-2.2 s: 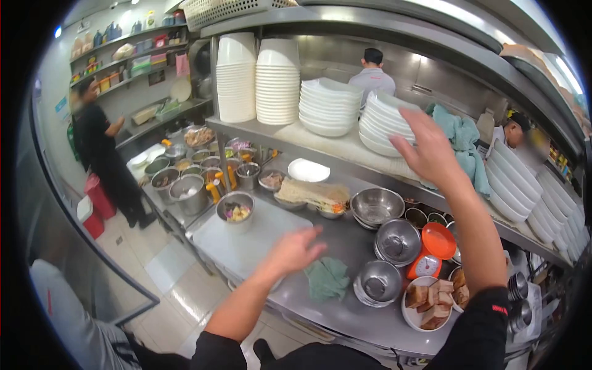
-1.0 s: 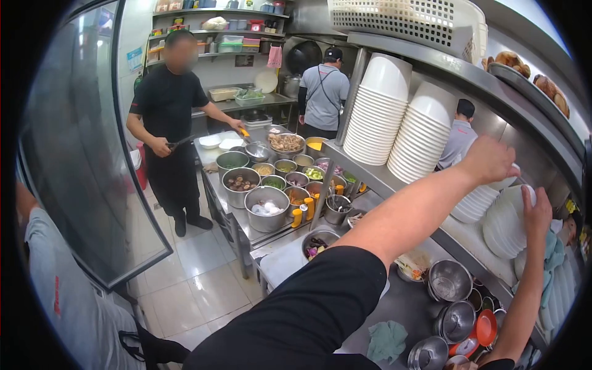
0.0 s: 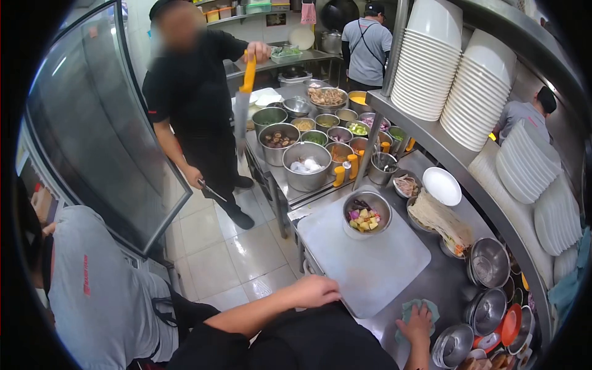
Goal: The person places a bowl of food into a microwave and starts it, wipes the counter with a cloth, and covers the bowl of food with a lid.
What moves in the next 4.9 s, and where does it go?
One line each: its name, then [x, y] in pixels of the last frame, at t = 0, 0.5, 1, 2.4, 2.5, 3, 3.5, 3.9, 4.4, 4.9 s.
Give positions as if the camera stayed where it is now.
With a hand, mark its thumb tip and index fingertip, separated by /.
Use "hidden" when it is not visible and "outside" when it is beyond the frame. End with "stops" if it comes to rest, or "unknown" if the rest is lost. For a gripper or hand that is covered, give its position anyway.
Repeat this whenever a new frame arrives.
green cleaning cloth: [418, 316] [417, 315] [416, 315] [421, 317] [420, 315] [411, 303] [414, 302] [411, 305] [409, 297] [413, 301]
left hand: [341, 296]/[337, 292] [268, 209]/[266, 208] [265, 195]/[263, 196] [292, 248]/[299, 243] [298, 253]/[304, 249] [352, 298]/[359, 290] [399, 320]/[414, 307] [379, 315]/[389, 296] [334, 279]/[332, 266] [336, 282]/[335, 265]
right hand: [396, 323]/[416, 306] [394, 322]/[415, 303] [392, 322]/[415, 302] [391, 319]/[411, 302] [394, 317]/[415, 301] [405, 305]/[421, 297] outside/[407, 368] [391, 354]/[402, 343] [388, 316]/[410, 301] [393, 314]/[406, 306]

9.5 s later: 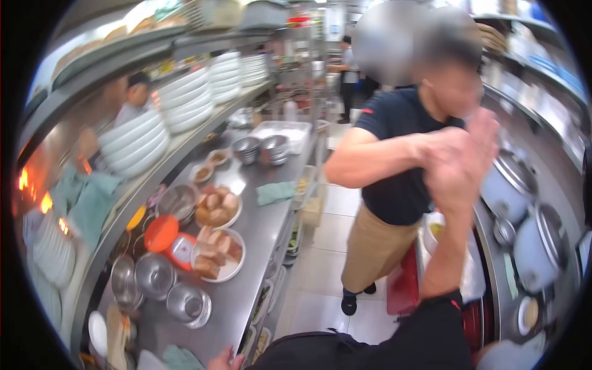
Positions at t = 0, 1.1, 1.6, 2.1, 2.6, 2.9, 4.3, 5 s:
left hand: [244, 356]/[231, 347] [289, 298]/[282, 286] [408, 338]/[402, 319] [441, 336]/[441, 321] [468, 298]/[467, 291] [484, 297]/[483, 294] unknown
right hand: [444, 149]/[486, 112] [491, 311]/[510, 291] [495, 276]/[493, 279] [525, 290]/[524, 297] unknown

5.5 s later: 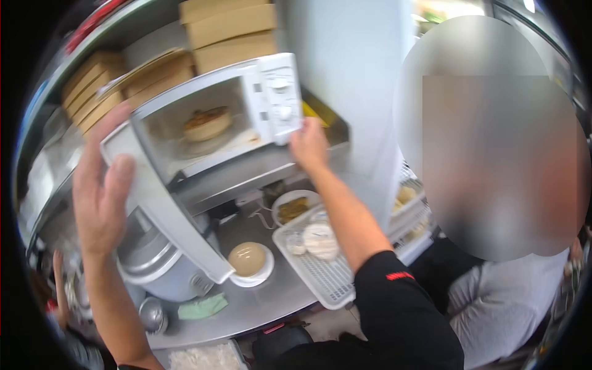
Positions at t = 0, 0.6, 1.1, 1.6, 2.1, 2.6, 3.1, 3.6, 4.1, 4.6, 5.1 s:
white microwave door: [162, 203] [136, 213] [136, 211] [188, 200] [184, 210] [183, 182] [198, 124] [199, 126] [206, 120] stops
clay bowl of food: [207, 125] [204, 119] [201, 122] [201, 132] [200, 149] [273, 307] [289, 292] [282, 294] [275, 297] [278, 294] [249, 253]
beige ceramic lid: [247, 258] [247, 258] [247, 258] [247, 258] [247, 258] [247, 258] [247, 258] [247, 258] [247, 250] [243, 240] [212, 254]
left hand: [122, 157]/[121, 113] [89, 194]/[86, 145] [83, 203]/[84, 148] [99, 201]/[81, 152] [83, 205]/[73, 165] [132, 148]/[120, 121] [231, 98]/[231, 59] [250, 128]/[245, 106] [235, 256]/[231, 262] [236, 254]/[240, 255] [201, 266]/[206, 262]
right hand: [297, 133]/[305, 123] [217, 110]/[225, 121] [219, 122]/[217, 124] [219, 106]/[219, 109] [246, 123]/[240, 132] [321, 284]/[316, 276] [310, 282]/[301, 270] [310, 290]/[298, 280] [305, 290]/[296, 280] [305, 289]/[297, 279] [268, 256]/[266, 248]

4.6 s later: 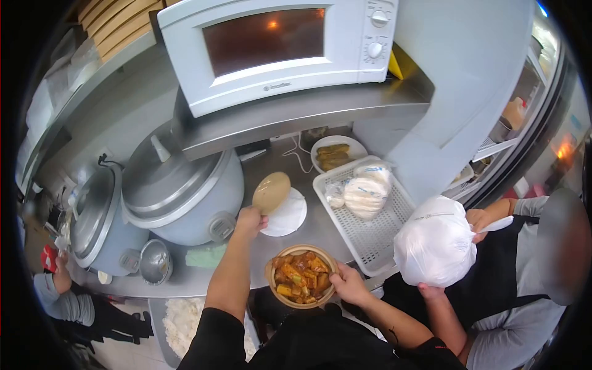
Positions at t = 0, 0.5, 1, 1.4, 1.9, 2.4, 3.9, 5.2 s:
clay bowl of food: [302, 277] [277, 214] [274, 201] [268, 205] [268, 205] [268, 205] [280, 238] [112, 324]
beige ceramic lid: [271, 192] [233, 213] [218, 271] [245, 244] [270, 192] [266, 195] [283, 226] [108, 316]
small white plate: [282, 212] [282, 212] [282, 212] [282, 212] [282, 212] [282, 212] [281, 241] [117, 327]
left hand: [259, 208]/[263, 209] [217, 228]/[224, 222] [210, 281]/[215, 277] [240, 254]/[247, 246] [250, 248]/[257, 248] [246, 280]/[253, 280] [262, 247]/[264, 240] [123, 335]/[114, 327]
right hand: [333, 275]/[326, 259] [297, 222]/[297, 211] [293, 205]/[300, 199] [262, 245]/[256, 228] [278, 203]/[278, 177] [267, 197]/[257, 182] [284, 207]/[290, 208] [210, 330]/[215, 316]

